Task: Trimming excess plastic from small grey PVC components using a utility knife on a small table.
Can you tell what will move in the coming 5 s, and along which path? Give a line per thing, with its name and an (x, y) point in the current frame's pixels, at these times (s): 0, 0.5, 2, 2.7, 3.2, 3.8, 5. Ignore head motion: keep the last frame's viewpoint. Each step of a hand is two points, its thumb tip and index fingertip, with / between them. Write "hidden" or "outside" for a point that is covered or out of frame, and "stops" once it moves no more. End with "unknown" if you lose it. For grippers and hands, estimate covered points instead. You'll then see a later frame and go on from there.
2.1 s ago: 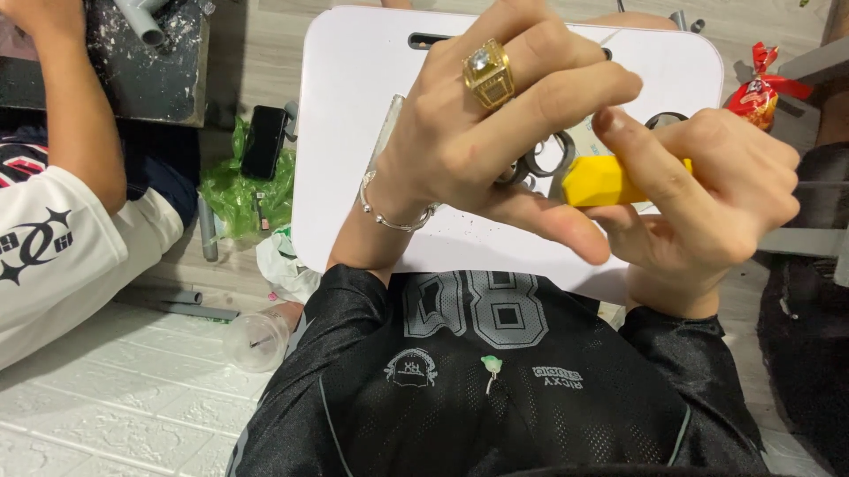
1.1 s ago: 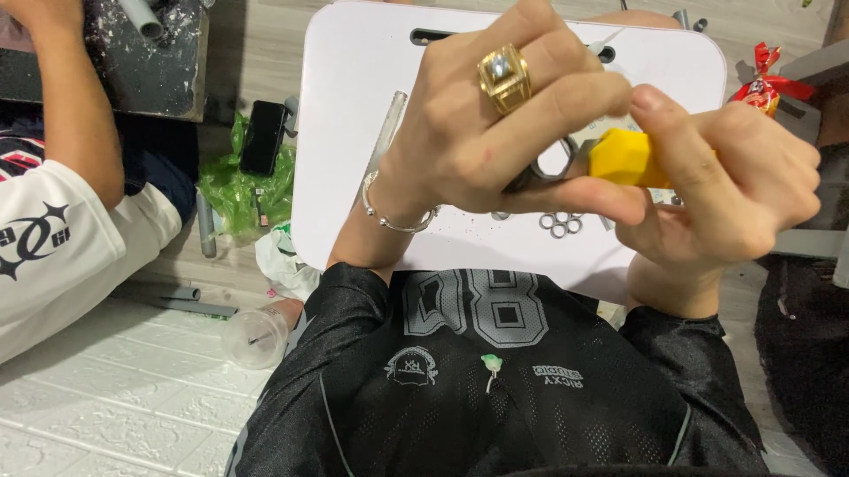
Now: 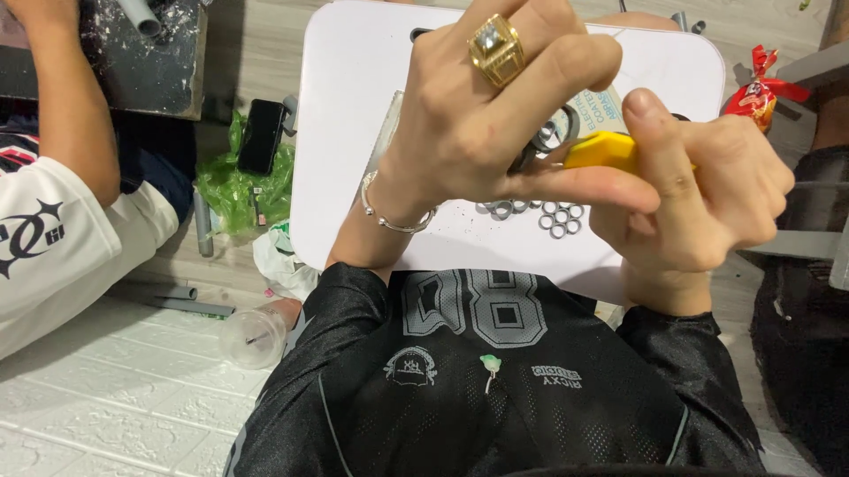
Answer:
yellow utility knife: (616, 154) (608, 155) (600, 159) (612, 157) (599, 168) (592, 167) (601, 179)
large grey PVC ring cluster: (545, 131) (552, 124) (549, 134) (550, 134) (547, 144) (543, 148) (545, 155)
left hand: (671, 203)/(606, 78) (676, 199)/(621, 51) (662, 165)/(611, 95) (671, 204)/(627, 83) (669, 176)/(602, 108) (655, 177)/(591, 116) (665, 210)/(604, 123)
right hand: (587, 164)/(629, 94) (593, 148)/(618, 95) (578, 136)/(618, 105) (591, 162)/(625, 94) (582, 143)/(611, 111) (575, 151)/(612, 111) (573, 190)/(606, 121)

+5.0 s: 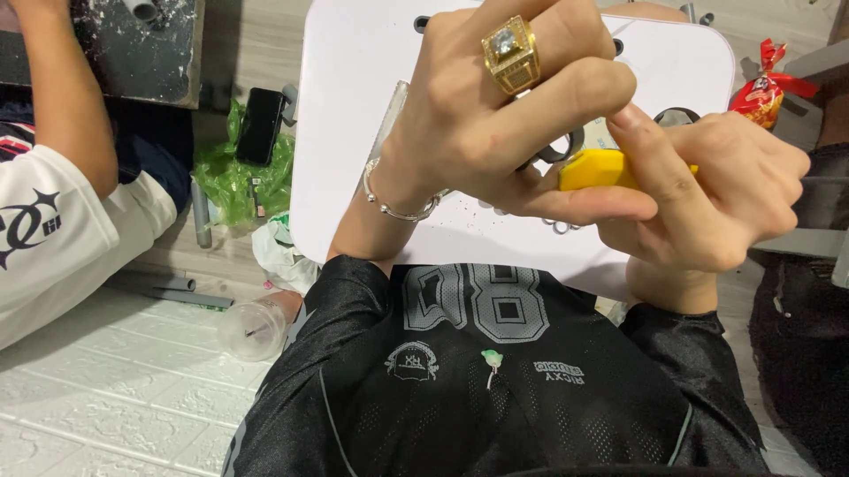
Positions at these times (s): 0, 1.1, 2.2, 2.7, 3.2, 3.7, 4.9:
yellow utility knife: (608, 170) (608, 178) (615, 142) (605, 166) (599, 159) (608, 169) (606, 182)
left hand: (678, 202)/(616, 109) (677, 208)/(618, 113) (684, 167)/(602, 105) (678, 192)/(611, 106) (667, 163)/(602, 108) (680, 209)/(626, 98) (674, 219)/(613, 119)
right hand: (578, 181)/(614, 108) (555, 209)/(609, 116) (613, 144)/(631, 91) (557, 197)/(607, 111) (582, 133)/(613, 99) (562, 198)/(611, 110) (563, 211)/(607, 125)

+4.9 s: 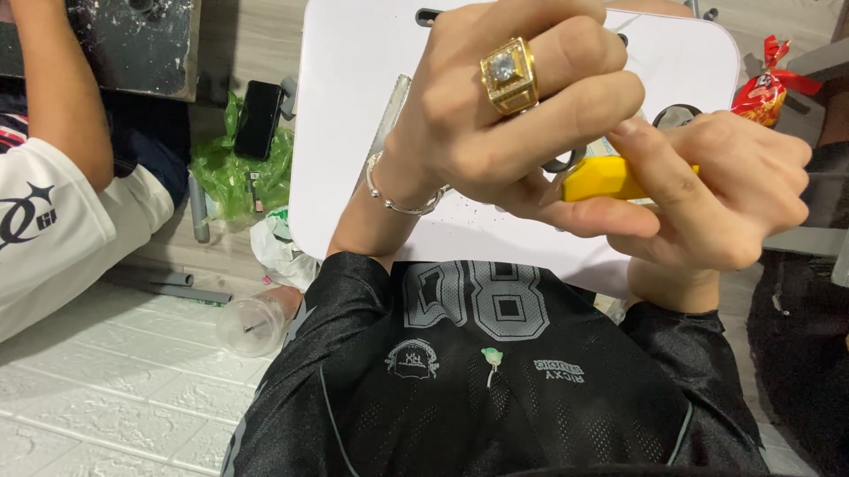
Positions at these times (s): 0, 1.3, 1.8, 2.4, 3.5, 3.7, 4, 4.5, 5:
yellow utility knife: (610, 179) (616, 173) (614, 149) (685, 126) (659, 135) (662, 146) (653, 139) (651, 140) (691, 149)
large grey PVC ring cluster: (560, 155) (561, 152) (567, 125) (581, 106) (588, 106) (592, 111) (586, 106) (585, 111) (582, 98)
left hand: (682, 217)/(622, 114) (683, 191)/(628, 106) (682, 183)/(610, 78) (675, 192)/outside (671, 194)/(677, 45) (675, 207)/(668, 55) (675, 197)/(640, 62) (674, 191)/(629, 77) (665, 212)/(663, 49)
right hand: (566, 209)/(612, 122) (576, 192)/(623, 108) (586, 132)/(629, 91) (626, 143)/(707, 46) (595, 150)/(681, 61) (587, 171)/(673, 66) (581, 160)/(671, 64) (581, 158)/(669, 66) (678, 176)/(665, 76)

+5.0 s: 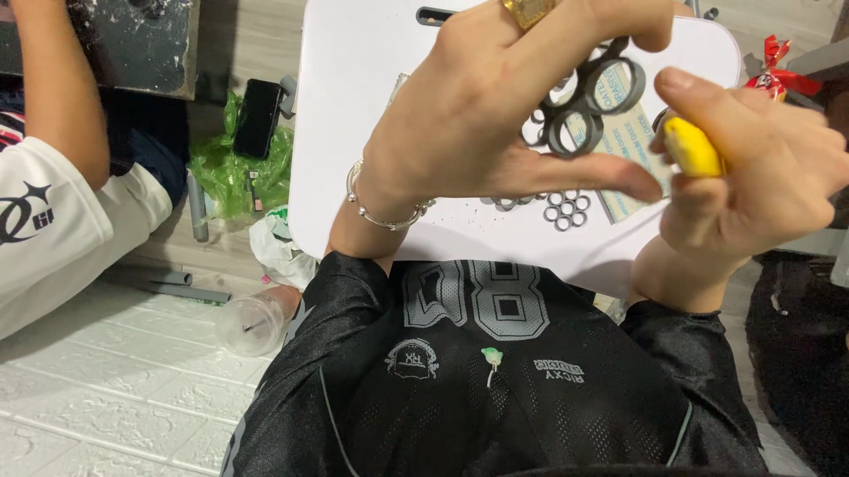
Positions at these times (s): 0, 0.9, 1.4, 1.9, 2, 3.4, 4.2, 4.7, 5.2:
yellow utility knife: (692, 147) (641, 142) (634, 149) (630, 149) (627, 145) (613, 135) (615, 112) (609, 112) (622, 122)
large grey PVC ring cluster: (584, 95) (578, 118) (572, 126) (570, 126) (574, 125) (568, 115) (571, 90) stops
left hand: (666, 211)/(666, 45) (704, 173)/(645, 93) (698, 168)/(634, 107) (690, 166)/(638, 93) (692, 164)/(638, 86) (678, 171)/(614, 74) (689, 136)/(623, 47) (674, 107)/(607, 64) (694, 139)/(632, 49)
right hand: (680, 175)/(667, 74) (654, 172)/(622, 135) (648, 173)/(610, 147) (644, 176)/(598, 171) (641, 171)/(607, 154) (610, 154)/(597, 147) (622, 124)/(607, 106) (616, 128)/(592, 128) (614, 141)/(608, 114)

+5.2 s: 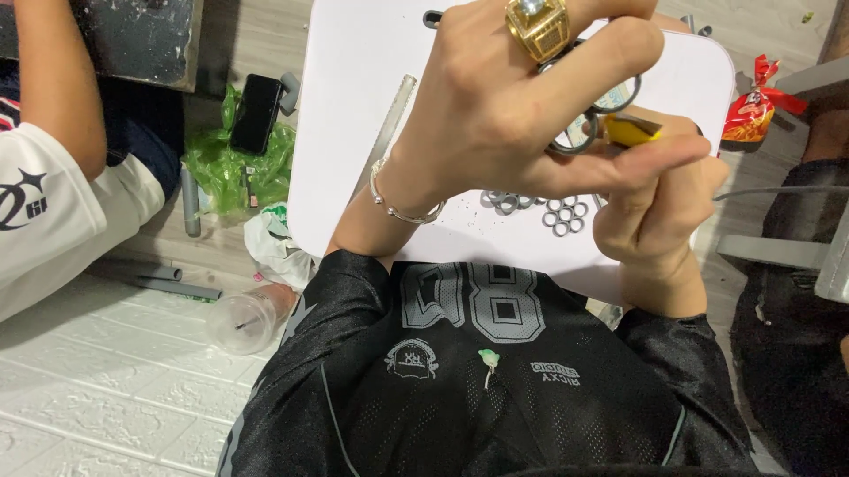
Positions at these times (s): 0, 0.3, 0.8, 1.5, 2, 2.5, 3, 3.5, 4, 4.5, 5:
yellow utility knife: (630, 131) (617, 134) (669, 122) (699, 105) (701, 113) (702, 113) (672, 124) (659, 133) (653, 119) (653, 111) (670, 111)
large grey PVC ring cluster: (586, 101) (585, 101) (598, 59) (656, 64) (694, 30) (679, 12) (691, 22) (695, 27) (681, 24) (671, 16) (671, 12)
left hand: (706, 147)/(651, 58) (718, 149)/(645, 61) (602, 102)/(661, 49) (681, 139)/(663, 84) (655, 138)/(660, 48) (630, 115)/outside (632, 161)/(675, 60) (645, 171)/(674, 84) (645, 148)/(674, 61) (641, 144)/(671, 37) (654, 145)/(682, 28)
right hand: (623, 149)/(616, 123) (608, 165)/(593, 141) (632, 135)/(639, 90) (654, 138)/(666, 89) (653, 115)/(709, 55) (670, 96)/(732, 35) (631, 129)/(687, 52) (631, 132)/(683, 61) (626, 122)/(687, 43) (622, 128)/(679, 34) (639, 132)/(695, 29)

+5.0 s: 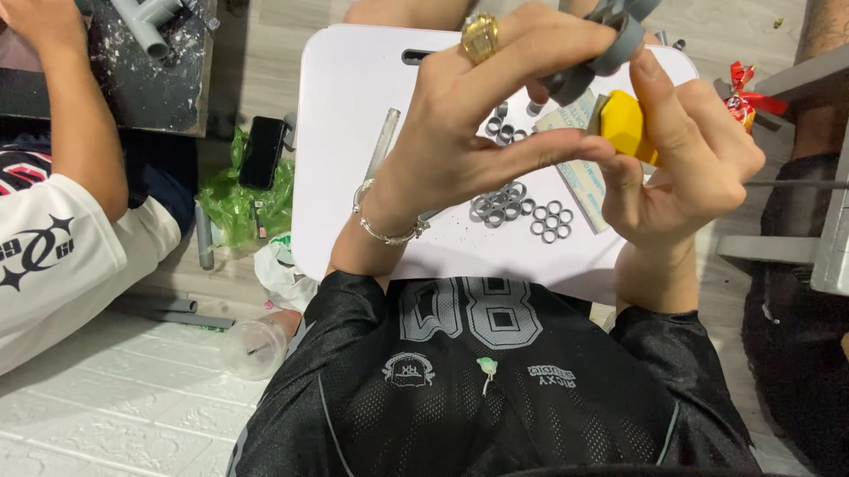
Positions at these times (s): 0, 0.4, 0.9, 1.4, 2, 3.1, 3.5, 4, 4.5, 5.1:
yellow utility knife: (625, 127) (628, 116) (612, 113) (684, 124) (686, 110) (674, 126) (638, 122) (627, 116) (627, 100) (626, 101)
large grey PVC ring cluster: (601, 46) (604, 51) (603, 46) (570, 51) (589, 55) (580, 56) (559, 55) (567, 70) stops
left hand: (609, 158)/(608, 60) (613, 144)/(619, 60) (604, 141)/(604, 61) (514, 95)/(534, 38) (539, 98)/(569, 24) (608, 106)/(619, 55) (584, 97)/outside (606, 128)/(598, 19) (582, 104)/(603, 33) (581, 103)/(591, 22)
right hand: (598, 147)/(637, 55) (597, 131)/(633, 46) (586, 131)/(626, 42) (665, 139)/(679, 49) (654, 136)/(673, 43) (618, 131)/(626, 81) (589, 149)/(662, 16) (580, 119)/(651, 19) (581, 99)/(653, 10) (570, 101)/(642, 24)

